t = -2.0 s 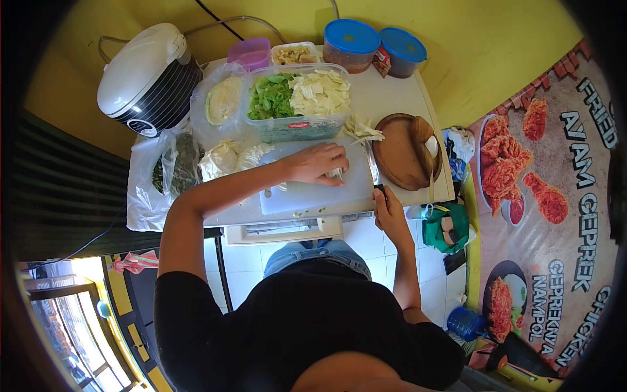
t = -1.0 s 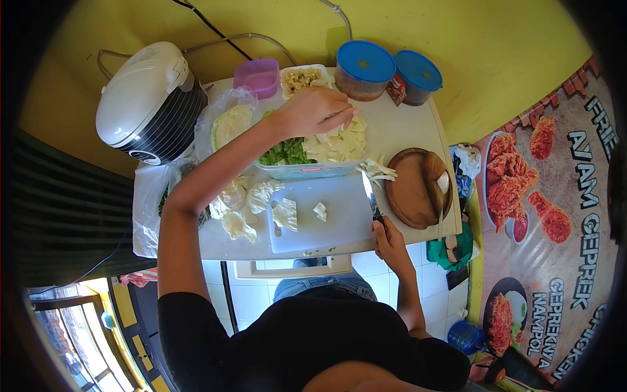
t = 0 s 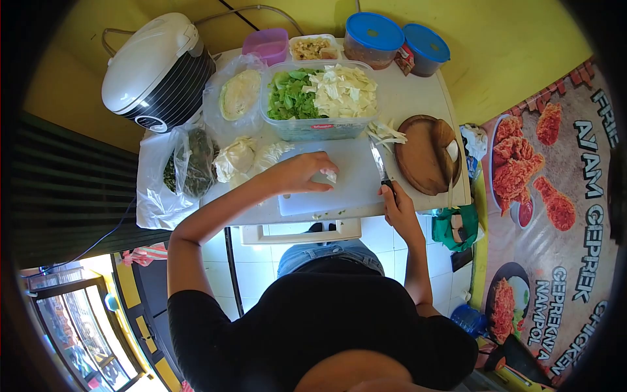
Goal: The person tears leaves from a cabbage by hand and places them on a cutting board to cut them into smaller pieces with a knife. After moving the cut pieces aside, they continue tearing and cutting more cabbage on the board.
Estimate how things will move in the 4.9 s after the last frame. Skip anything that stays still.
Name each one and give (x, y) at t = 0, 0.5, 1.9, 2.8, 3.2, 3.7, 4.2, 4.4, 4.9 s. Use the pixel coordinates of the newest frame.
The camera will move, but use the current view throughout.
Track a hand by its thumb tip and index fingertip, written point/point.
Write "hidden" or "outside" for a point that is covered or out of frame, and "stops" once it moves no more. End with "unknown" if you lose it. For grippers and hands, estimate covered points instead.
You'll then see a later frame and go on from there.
black-handled knife: (381, 169) (375, 167) (378, 160) (380, 155) (380, 159) (344, 180) (331, 185) stops
flat cabbage leaf piece: (296, 180) (296, 180) (296, 180) (296, 180) (296, 180) (314, 171) (319, 171) stops
left hand: (329, 187)/(337, 174) (331, 176)/(338, 169) (361, 112)/(354, 96) (353, 100)/(350, 93) (298, 156)/(305, 138) (312, 193)/(314, 181) (314, 186)/(313, 177) stops
right hand: (384, 187)/(380, 196) (380, 188)/(376, 196) (383, 180)/(379, 189) (383, 175)/(379, 185) (381, 180)/(378, 186) (355, 201)/(348, 205) (338, 202)/(343, 203) (337, 203)/(346, 203) (339, 212)/(348, 208)

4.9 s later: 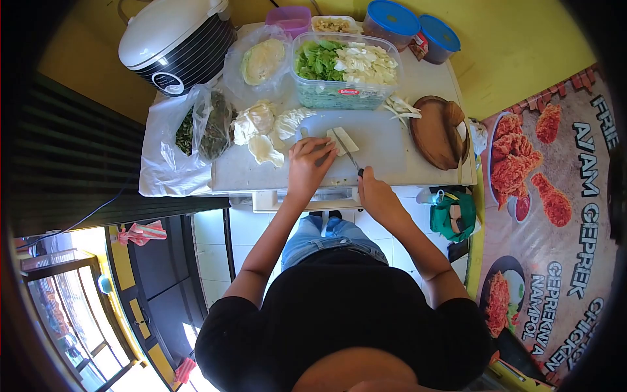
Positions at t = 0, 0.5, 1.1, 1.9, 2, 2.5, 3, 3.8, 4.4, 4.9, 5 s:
black-handled knife: (351, 157) (375, 170) (377, 151) (380, 155) (377, 152) (365, 147) (365, 159) (351, 156) (357, 166) (344, 163) (340, 156)
cut cabbage strip: (347, 139) (347, 139) (365, 137) (362, 137) (362, 137) (361, 135) (367, 134) stops
left hand: (333, 154)/(333, 144) (333, 154)/(334, 143) (351, 159)/(354, 141) (350, 158)/(352, 144) (349, 158)/(351, 145) (349, 159)/(351, 147) (323, 149)/(329, 139) (327, 156)/(327, 148) (325, 156)/(326, 147) (323, 154)/(320, 135) (323, 154)/(320, 135)
right hand: (357, 178)/(366, 177) (381, 191)/(388, 191) (381, 168)/(385, 173) (387, 176)/(391, 178) (385, 172)/(389, 176) (374, 169)/(380, 169) (375, 175)/(379, 178) (357, 175)/(365, 178) (365, 184)/(372, 184) (350, 178)/(358, 180) (349, 178)/(358, 179)

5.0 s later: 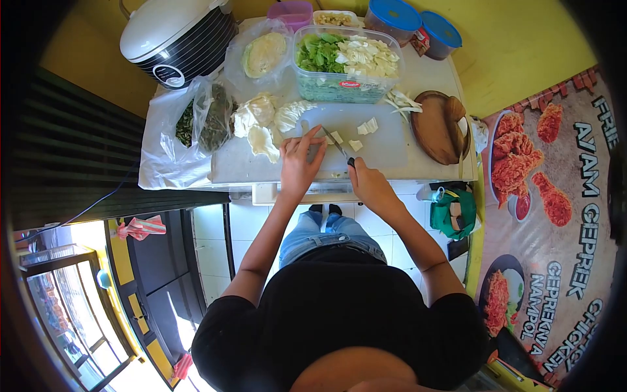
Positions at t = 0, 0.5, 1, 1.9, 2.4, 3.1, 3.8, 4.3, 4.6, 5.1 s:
black-handled knife: (341, 149) (366, 148) (362, 153) (370, 144) (361, 152) (362, 151) (355, 151) (350, 149) (350, 152) (345, 152)
flat cabbage leaf piece: (327, 140) (332, 140) (345, 133) hidden hidden hidden hidden hidden hidden hidden
curved cabbage leaf: (263, 143) (263, 143) (271, 149) (323, 136) (315, 152) (339, 151) (334, 141) (336, 145) (338, 149) (339, 150)
ribbed cabbage leaf: (291, 115) (291, 115) (294, 111) (304, 115) stops
left hand: (323, 146)/(320, 127) (329, 146)/(327, 129) (282, 125)/(283, 115) (327, 143)/(323, 141) (319, 171)/(316, 163) (335, 150)/(331, 132) (336, 142)/(326, 124) (333, 144)/(325, 130) (329, 146)/(326, 133) (331, 146)/(328, 134)
right hand: (349, 170)/(358, 172) (371, 169)/(374, 173) (365, 165)/(370, 169) (378, 161)/(378, 168) (370, 170)/(369, 177) (368, 168)/(368, 176) (363, 169)/(362, 180) (360, 168)/(361, 181) (358, 172)/(366, 182) (348, 174)/(358, 181)

